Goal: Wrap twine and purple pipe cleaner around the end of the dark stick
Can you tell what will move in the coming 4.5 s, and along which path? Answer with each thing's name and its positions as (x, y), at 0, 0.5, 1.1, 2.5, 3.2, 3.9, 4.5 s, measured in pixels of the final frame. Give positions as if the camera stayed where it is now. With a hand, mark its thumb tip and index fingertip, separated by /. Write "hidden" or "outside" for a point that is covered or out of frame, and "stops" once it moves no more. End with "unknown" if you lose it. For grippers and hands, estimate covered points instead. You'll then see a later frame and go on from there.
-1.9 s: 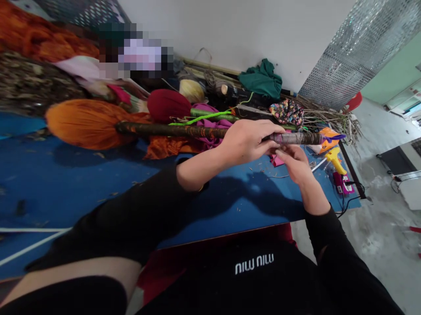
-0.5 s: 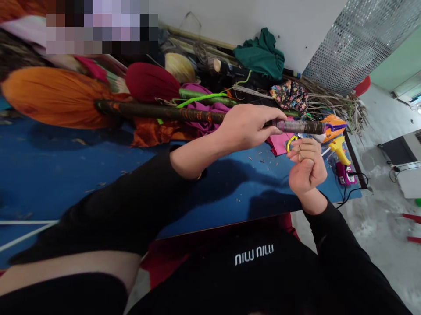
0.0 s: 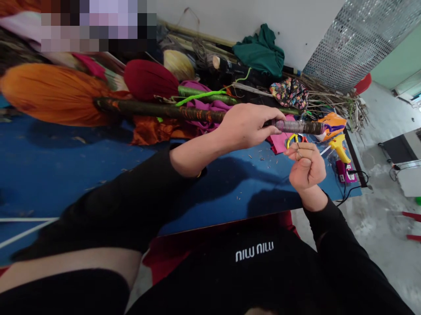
dark stick with orange fabric head: (173, 112) (172, 113) (175, 119) (179, 124) (170, 113) (171, 119) (168, 121)
gray-brown twine: (303, 156) (308, 152) (303, 130) (306, 155) (304, 142) (294, 146) (294, 162)
left hand: (276, 128)/(282, 123) (274, 130)/(281, 126) (275, 140)/(278, 140) (280, 144)/(294, 140) (280, 124)/(296, 113) (280, 132)/(285, 127) (278, 134)/(281, 130)
right hand: (300, 160)/(285, 156) (325, 146)/(305, 149) (303, 131)/(291, 139) (361, 118)/(348, 129) (296, 147)/(288, 147) (296, 150)/(283, 162) (296, 146)/(286, 146)

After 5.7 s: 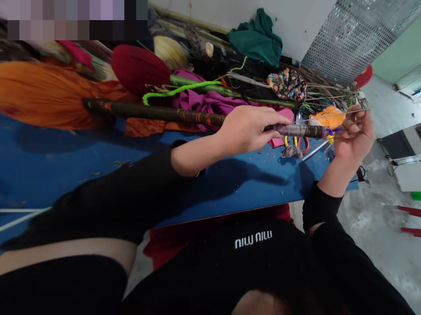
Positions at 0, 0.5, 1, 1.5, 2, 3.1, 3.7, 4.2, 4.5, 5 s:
dark stick with orange fabric head: (168, 114) (164, 108) (161, 104) (162, 109) (164, 113) (172, 113) (165, 74) (159, 77) (157, 84) (155, 88)
gray-brown twine: (291, 151) (288, 154) (281, 151) (282, 139) (287, 156) (298, 153) (299, 153) (284, 151) (280, 158) (283, 153)
left hand: (275, 129)/(288, 124) (279, 122)/(292, 113) (275, 115)/(289, 109) (279, 124)/(283, 116) (276, 129)/(283, 125) (273, 132)/(282, 127) (267, 80)/(278, 71) (270, 77)/(284, 65) (282, 84)/(288, 73) (280, 91)/(286, 88)
right hand: (363, 109)/(347, 117) (298, 131)/(285, 121) (294, 150)/(278, 155) (281, 147)/(270, 156) (302, 121)/(289, 128) (359, 113)/(344, 128) (277, 91)/(269, 88) (289, 113)/(268, 124) (281, 113)/(269, 114) (300, 101)/(282, 94)

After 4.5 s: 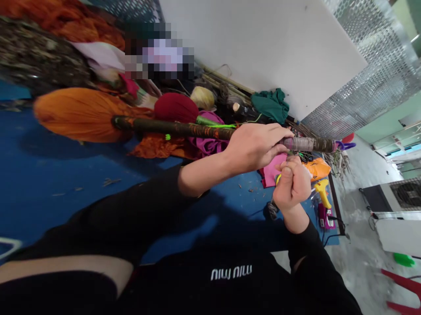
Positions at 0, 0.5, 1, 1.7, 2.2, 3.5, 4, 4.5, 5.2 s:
dark stick with orange fabric head: (187, 129) (184, 131) (184, 134) (183, 141) (186, 139) (185, 131) (187, 133) (186, 135) (188, 140)
gray-brown twine: (272, 210) (277, 208) (277, 206) (276, 205) (278, 204) (283, 195) (285, 174) (286, 195) (286, 195)
left hand: (284, 146)/(289, 136) (282, 148)/(287, 145) (279, 154)/(285, 147) (279, 158)/(289, 147) (281, 156)/(290, 149) (282, 144)/(294, 137) (284, 148)/(291, 139) (280, 150)/(288, 142) (284, 154)/(288, 150)
right hand: (280, 171)/(270, 168) (296, 166)/(284, 162) (304, 158)/(290, 156) (299, 147)/(292, 150) (331, 150)/(317, 156) (295, 176)/(278, 180) (290, 174)/(276, 186) (316, 165)/(296, 165) (300, 149)/(289, 149)

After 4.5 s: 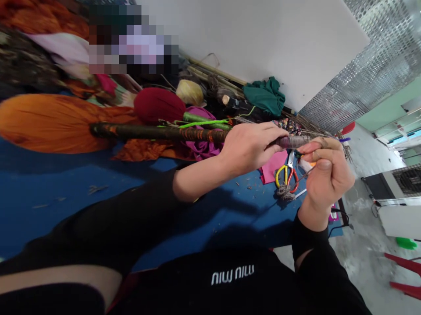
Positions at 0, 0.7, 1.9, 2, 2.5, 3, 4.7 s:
gray-brown twine: (285, 192) (286, 192) (286, 191) (285, 191) (284, 193) (286, 164) hidden
left hand: (277, 144)/(286, 135) (282, 148)/(286, 143) (280, 140)/(291, 133) (278, 138)/(291, 132) (281, 138)/(291, 131) (281, 143)/(288, 135) (283, 149)/(287, 144)
right hand: (316, 159)/(294, 160) (298, 142)/(286, 143) (294, 151)/(287, 151) (285, 152)/(283, 157) (303, 167)/(285, 177) (286, 171)/(272, 185) unknown

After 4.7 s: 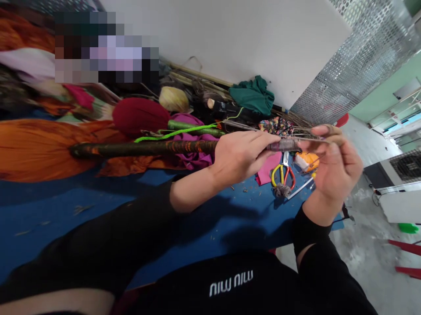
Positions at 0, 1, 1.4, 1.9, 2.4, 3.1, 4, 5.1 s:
dark stick with orange fabric head: (161, 148) (157, 140) (154, 139) (153, 139) (156, 143) (156, 148) (160, 145) (150, 139)
gray-brown twine: hidden (270, 188) (262, 192) (258, 193) (263, 191) (268, 189) (272, 184) (259, 192)
left hand: (274, 148)/(278, 143) (268, 140)/(279, 130) (269, 138)/(280, 129) (273, 140)/(278, 130) (270, 146)/(278, 136) (273, 148)/(279, 139) (271, 147)/(279, 138) (272, 136)/(281, 127)

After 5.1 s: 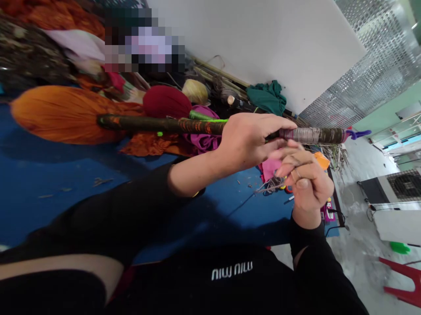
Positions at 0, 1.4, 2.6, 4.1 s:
dark stick with orange fabric head: (181, 125) (181, 133) (184, 137) (175, 122)
gray-brown twine: (272, 185) hidden (278, 182) (273, 196)
left hand: (285, 137)/(294, 130) (280, 148)/(287, 142) (285, 153)/(288, 148) (277, 136)/(288, 126)

